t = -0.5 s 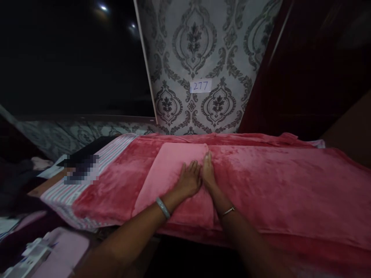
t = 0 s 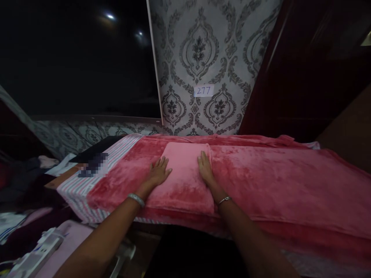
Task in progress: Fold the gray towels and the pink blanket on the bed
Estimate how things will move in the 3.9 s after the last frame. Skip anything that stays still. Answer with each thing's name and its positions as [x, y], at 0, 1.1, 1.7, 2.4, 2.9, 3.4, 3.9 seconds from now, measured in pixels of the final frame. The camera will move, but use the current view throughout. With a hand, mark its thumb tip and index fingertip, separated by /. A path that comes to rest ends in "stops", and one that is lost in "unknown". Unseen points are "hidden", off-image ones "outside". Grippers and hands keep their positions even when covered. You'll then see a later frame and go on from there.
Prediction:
left hand: [170, 168]/[168, 159] [162, 187]/[160, 176] [161, 183]/[157, 173] [201, 187]/[199, 174] [161, 184]/[157, 174] [196, 199]/[192, 183] [164, 178]/[161, 167]
right hand: [199, 155]/[201, 151] [202, 170]/[200, 164] [227, 170]/[216, 162] [216, 168]/[216, 160] [213, 165]/[213, 158] [208, 179]/[210, 169] [207, 166]/[209, 156]

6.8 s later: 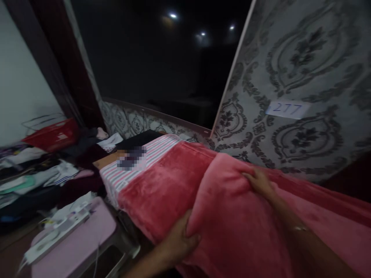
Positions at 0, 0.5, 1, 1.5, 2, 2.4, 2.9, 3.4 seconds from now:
pink fleece blanket: [272, 228] [232, 187] [220, 211] [240, 216] [247, 226] [233, 213] [239, 216] [241, 220]
left hand: [206, 237]/[207, 212] [166, 196]/[169, 172] [145, 183]/[145, 173] [181, 219]/[191, 201] [193, 209]/[200, 195] [217, 185]/[217, 173] [223, 189]/[219, 175] [227, 191]/[221, 176]
right hand: [244, 172]/[241, 170] [229, 131]/[229, 132] [200, 158]/[201, 156] [210, 155]/[209, 152] [245, 183]/[245, 174] [351, 244]/[355, 233] outside outside

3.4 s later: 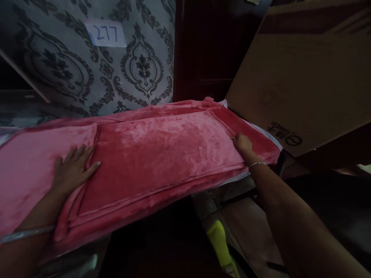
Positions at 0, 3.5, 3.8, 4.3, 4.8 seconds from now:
pink fleece blanket: [122, 168] [133, 161] [134, 159] [133, 160] [135, 155]
left hand: [98, 158]/[91, 148] [137, 143]/[135, 135] [168, 179]/[171, 165] [161, 175]/[166, 169] [164, 175]/[173, 171]
right hand: [232, 137]/[235, 137] [241, 139]/[241, 141] [244, 142]/[245, 143] [246, 146]/[247, 148] [246, 132]/[245, 133]

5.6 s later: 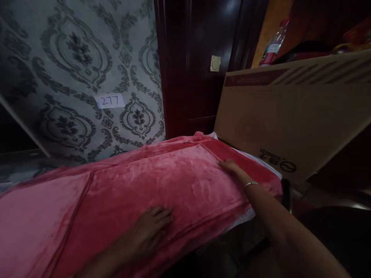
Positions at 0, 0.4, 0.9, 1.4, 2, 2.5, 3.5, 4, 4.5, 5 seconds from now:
pink fleece blanket: [119, 205] [121, 200] [127, 200] [133, 202] [124, 215] stops
left hand: [161, 230]/[173, 219] [171, 222]/[182, 203] [170, 223]/[183, 208] [136, 185]/[138, 174] [113, 183]/[109, 175] [115, 183]/[109, 176] [114, 181]/[111, 173] [115, 183]/[116, 175] [88, 202]/[87, 190] [90, 199]/[89, 187]
right hand: [218, 162]/[221, 165] [219, 163]/[222, 163] [219, 163]/[223, 166] [205, 147]/[210, 153] [203, 150]/[207, 152] [142, 168]/[142, 159] [200, 153]/[201, 149] [153, 177]/[153, 169] [121, 203]/[125, 189] [216, 170]/[218, 164]

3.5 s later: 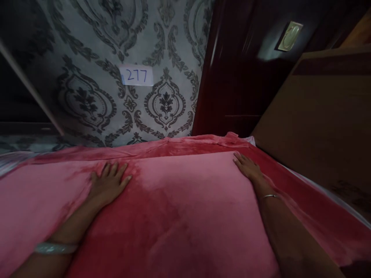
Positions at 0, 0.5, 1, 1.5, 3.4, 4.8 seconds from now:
left hand: [129, 173]/[127, 162] [130, 178]/[132, 167] [98, 196]/[99, 178] [101, 191]/[102, 175] [88, 244]/[93, 212] [87, 249]/[92, 216]
right hand: [234, 159]/[234, 153] [176, 181]/[176, 169] [135, 207]/[141, 187] [260, 191]/[260, 181] [254, 212]/[251, 196] [223, 179]/[226, 170]

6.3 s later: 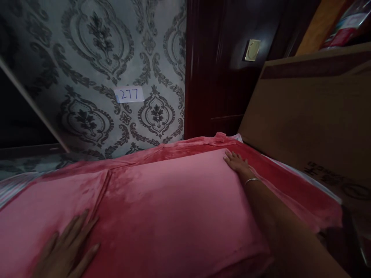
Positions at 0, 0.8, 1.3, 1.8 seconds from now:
pink fleece blanket: [139, 220] [149, 221] [147, 221] [154, 214]
left hand: [90, 245]/[95, 218] [89, 241]/[86, 227] [91, 220]/[94, 219] [110, 198]/[107, 185]
right hand: [225, 157]/[227, 152] [217, 184]/[213, 172] stops

